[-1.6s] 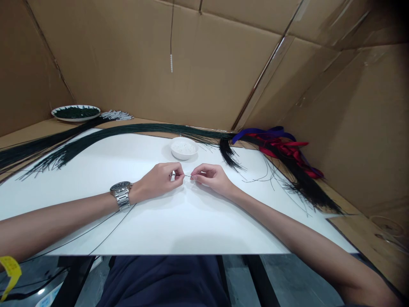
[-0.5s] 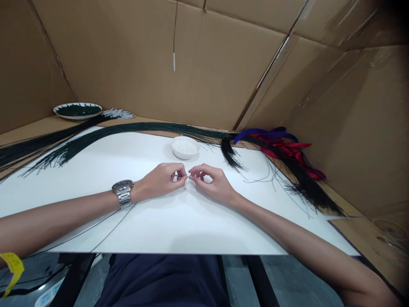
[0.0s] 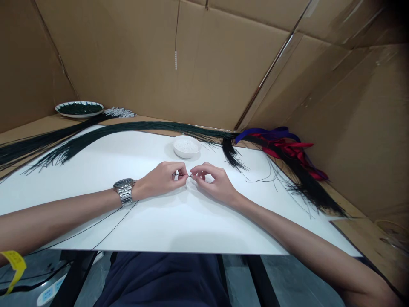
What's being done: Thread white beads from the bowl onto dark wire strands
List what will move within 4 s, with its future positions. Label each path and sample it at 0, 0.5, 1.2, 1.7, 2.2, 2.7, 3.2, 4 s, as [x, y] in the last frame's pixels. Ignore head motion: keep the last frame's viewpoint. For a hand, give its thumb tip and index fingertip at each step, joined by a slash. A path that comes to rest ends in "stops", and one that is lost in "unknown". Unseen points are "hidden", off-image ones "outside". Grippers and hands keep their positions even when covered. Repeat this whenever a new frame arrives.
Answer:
dark wire strand: [188, 175] [188, 176] [189, 176] [188, 177] [188, 178] [188, 179] [187, 180] [192, 188]
left hand: [184, 177]/[183, 180] [184, 178]/[184, 181] [184, 179]/[185, 181] [184, 180]/[185, 181] [185, 180]/[186, 181] [186, 182]/[188, 182] [181, 183]/[186, 182] [187, 188]/[184, 190]
right hand: [195, 177]/[191, 174] [194, 177]/[190, 176] [193, 177]/[190, 179] [193, 178]/[191, 179] [194, 179]/[191, 181] [196, 181]/[192, 186] [197, 182]/[193, 187] [188, 145]/[185, 146]

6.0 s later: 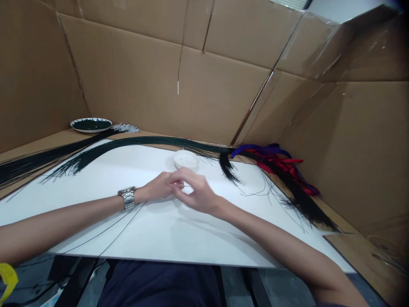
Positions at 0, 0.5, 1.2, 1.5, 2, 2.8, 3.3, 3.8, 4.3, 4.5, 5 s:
dark wire strand: [176, 184] [184, 184] [186, 184] stops
pinch of white beads: [174, 185] [191, 183] [192, 185] [191, 185] stops
right hand: [172, 186]/[167, 186] [194, 182]/[192, 182] [194, 184]/[195, 183] [194, 185]/[194, 184] [194, 185]/[194, 184] [193, 186]/[194, 185] [191, 187]/[191, 187] stops

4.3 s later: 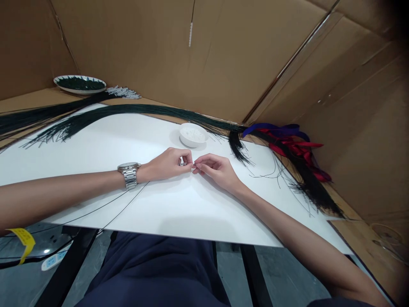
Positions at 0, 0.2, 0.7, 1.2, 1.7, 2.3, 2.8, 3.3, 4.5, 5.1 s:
right hand: [196, 165]/[195, 164] [197, 164]/[195, 162] [197, 164]/[196, 165] [197, 164]/[198, 164] [197, 164]/[198, 164] [196, 164]/[197, 164] [197, 165]/[197, 166] [199, 167]/[197, 169] [198, 170]/[195, 174] [199, 171]/[195, 173]

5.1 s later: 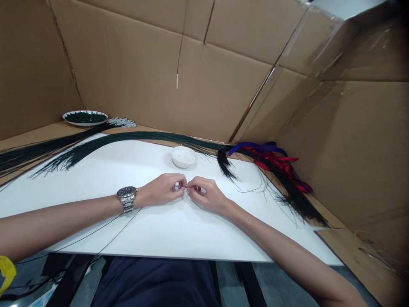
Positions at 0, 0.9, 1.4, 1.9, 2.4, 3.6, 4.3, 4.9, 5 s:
pinch of white beads: hidden [180, 155] [191, 184] [193, 185] [191, 186] stops
right hand: [190, 191]/[186, 192] [180, 155]/[181, 157] [194, 184]/[192, 183] [194, 188]/[193, 184] stops

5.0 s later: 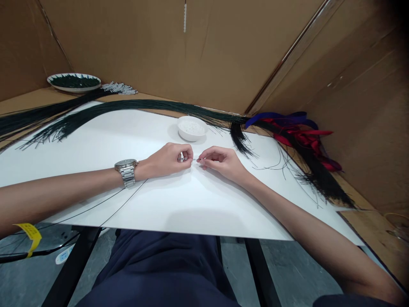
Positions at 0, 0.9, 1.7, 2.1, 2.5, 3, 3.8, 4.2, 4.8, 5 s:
right hand: [201, 161]/[201, 159] [198, 162]/[194, 157] [198, 162]/[194, 158] [196, 164]/[194, 164] [197, 163]/[196, 163] [197, 162]/[197, 163] [197, 162]/[196, 163] stops

